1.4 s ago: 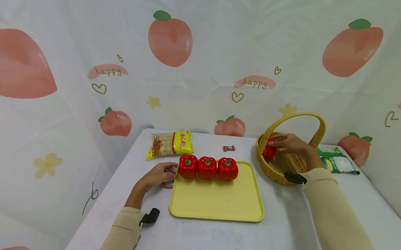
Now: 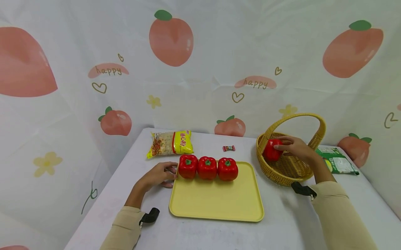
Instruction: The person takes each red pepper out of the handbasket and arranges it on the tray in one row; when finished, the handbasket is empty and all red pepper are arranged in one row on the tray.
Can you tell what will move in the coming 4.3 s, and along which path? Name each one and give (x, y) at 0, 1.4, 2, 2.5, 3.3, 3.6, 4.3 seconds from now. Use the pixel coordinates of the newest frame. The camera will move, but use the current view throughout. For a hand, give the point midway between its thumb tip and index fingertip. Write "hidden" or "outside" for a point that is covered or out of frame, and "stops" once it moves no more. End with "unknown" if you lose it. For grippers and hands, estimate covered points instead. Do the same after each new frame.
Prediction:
red bell pepper: (273, 150) (279, 156) (264, 160) (255, 163) (248, 168) stops
right hand: (275, 142) (281, 150) (266, 157) (256, 161) (250, 170) stops

